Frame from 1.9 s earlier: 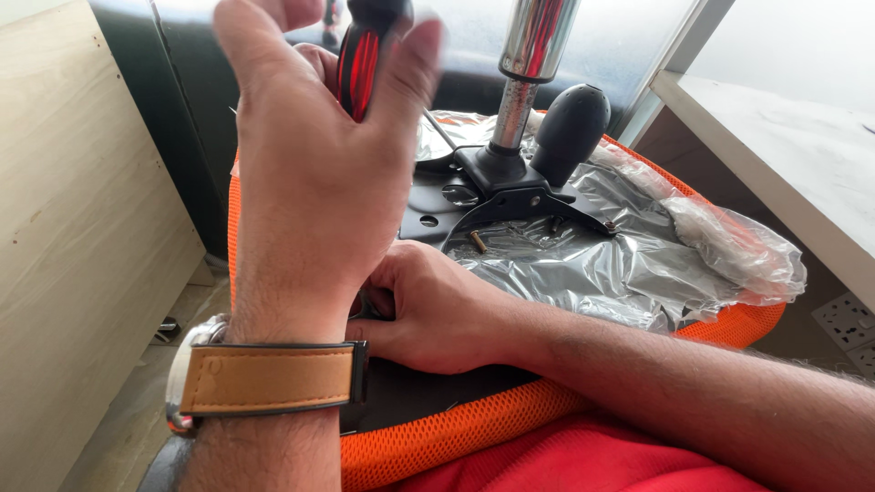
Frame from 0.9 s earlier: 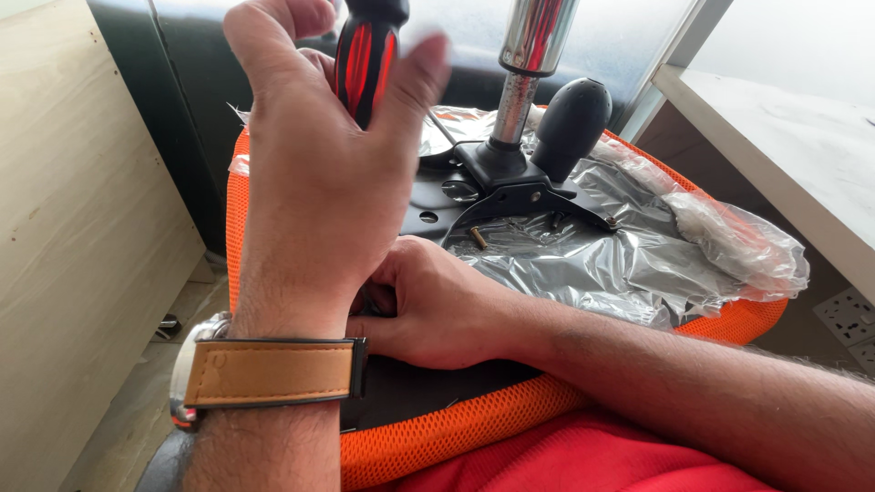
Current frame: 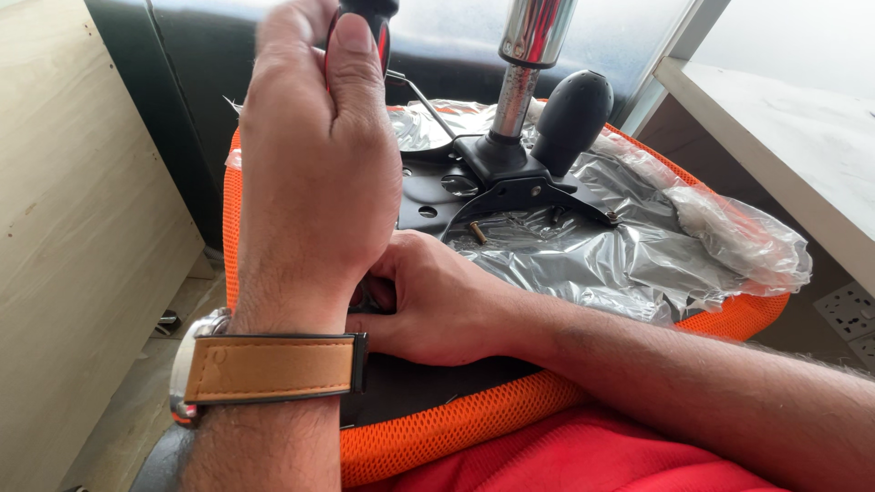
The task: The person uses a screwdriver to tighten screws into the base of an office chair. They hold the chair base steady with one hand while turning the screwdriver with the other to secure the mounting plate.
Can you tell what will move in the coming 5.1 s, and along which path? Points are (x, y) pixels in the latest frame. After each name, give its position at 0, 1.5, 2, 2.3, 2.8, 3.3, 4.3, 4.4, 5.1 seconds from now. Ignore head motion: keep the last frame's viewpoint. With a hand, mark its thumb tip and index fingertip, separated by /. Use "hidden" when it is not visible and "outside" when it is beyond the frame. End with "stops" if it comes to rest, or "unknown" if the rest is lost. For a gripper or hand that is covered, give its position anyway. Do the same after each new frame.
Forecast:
red and black screwdriver: (375, 48) (389, 53) (395, 60) (412, 64) (356, 66) (361, 72) (367, 78) (354, 79) (400, 72)
left hand: (364, 16)/(355, 13) (363, 42)/(366, 62) (357, 36)/(366, 85) (394, 16)/(389, 55) (395, 43)/(362, 37) (395, 56)/(356, 33) (424, 42)/(365, 46) (400, 33)/(386, 49) (367, 34)/(378, 77)
right hand: (334, 337)/(339, 307) (334, 340)/(343, 308) (340, 335)/(352, 308) (332, 330)/(350, 309) (335, 331)/(346, 312) (336, 330)/(349, 310) (336, 335)/(353, 316) (337, 333)/(361, 315) (343, 331)/(361, 312)

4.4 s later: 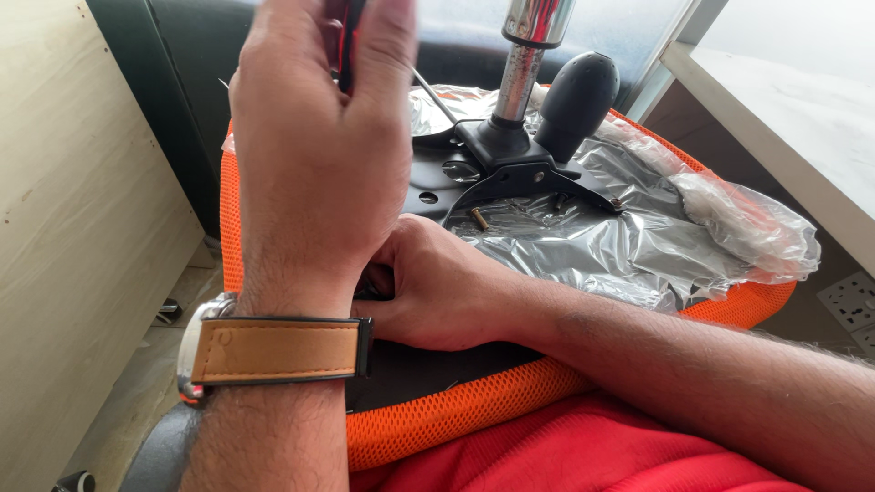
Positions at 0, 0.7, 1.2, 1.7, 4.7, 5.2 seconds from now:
red and black screwdriver: (347, 48) (398, 44) (408, 42) (417, 41) hidden (554, 49)
small dark screw: (559, 202) (559, 202) (559, 202) (559, 202) (523, 204) (554, 212)
left hand: outside/(382, 16) (362, 0)/(375, 51) outside/(382, 48) outside/(389, 59) unknown
right hand: (334, 321)/(359, 303) (340, 320)/(359, 301) (337, 321)/(347, 293) (332, 319)/(345, 291) (486, 228)/(487, 214) (561, 225)/(550, 204)

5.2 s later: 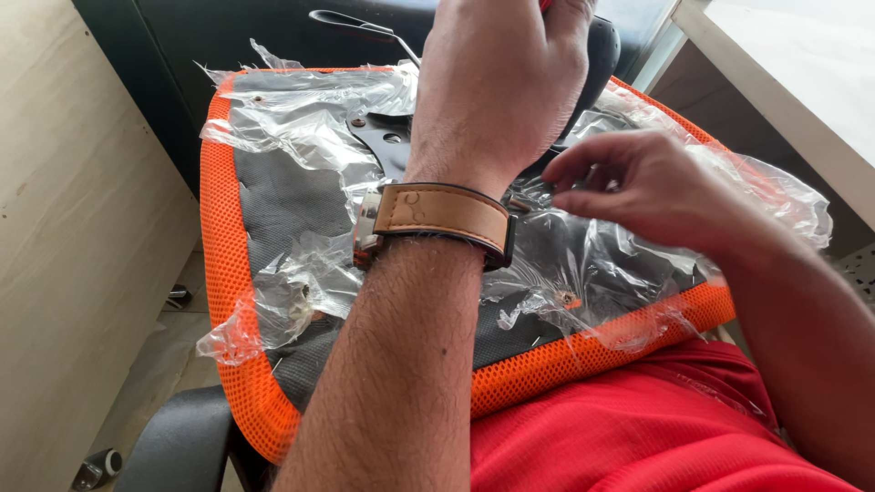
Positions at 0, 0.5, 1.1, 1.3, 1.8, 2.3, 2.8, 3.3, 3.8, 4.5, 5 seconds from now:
red and black screwdriver: (545, 5) outside outside outside outside outside outside outside outside outside outside
left hand: outside/(561, 6) outside/(698, 1) outside outside outside outside outside outside outside outside outside
right hand: (559, 204)/(549, 182) (633, 176)/(624, 158) (632, 177)/(623, 156) (632, 178)/(621, 156) (634, 166)/(623, 157) (628, 171)/(619, 155) (626, 169)/(626, 160) (632, 167)/(651, 166) (627, 172)/(643, 163) (626, 173)/(640, 167) (625, 174)/(640, 174)

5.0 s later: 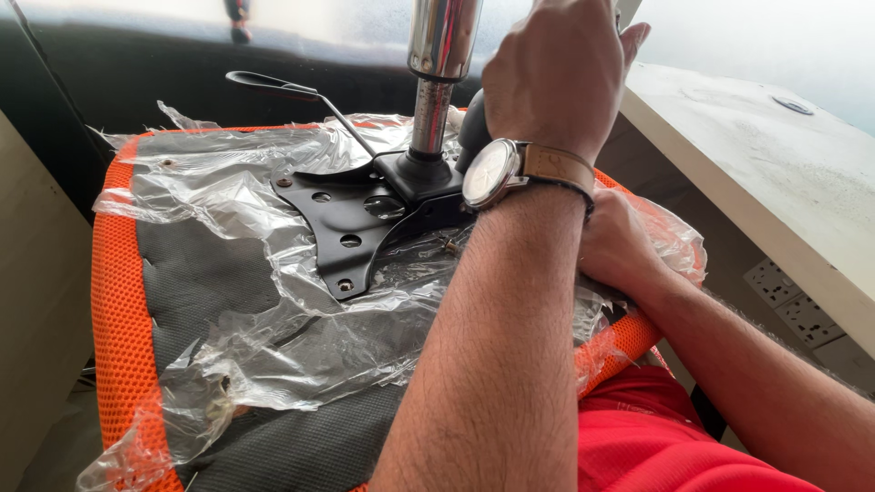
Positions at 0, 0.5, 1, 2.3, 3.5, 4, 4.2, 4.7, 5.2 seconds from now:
left hand: (644, 31)/(597, 26) (631, 28)/(605, 0) (623, 16)/outside (619, 43)/(605, 23) (640, 41)/(596, 25) (640, 34)/(597, 2) (640, 34)/outside (637, 30)/outside (639, 39)/outside
right hand: (550, 228)/(564, 226) (542, 221)/(540, 208) (566, 224)/(574, 187) (591, 216)/(595, 183) (549, 200)/(545, 191) (553, 199)/(545, 197) (556, 193)/(547, 196) (556, 196)/(544, 194) (546, 208)/(548, 208)

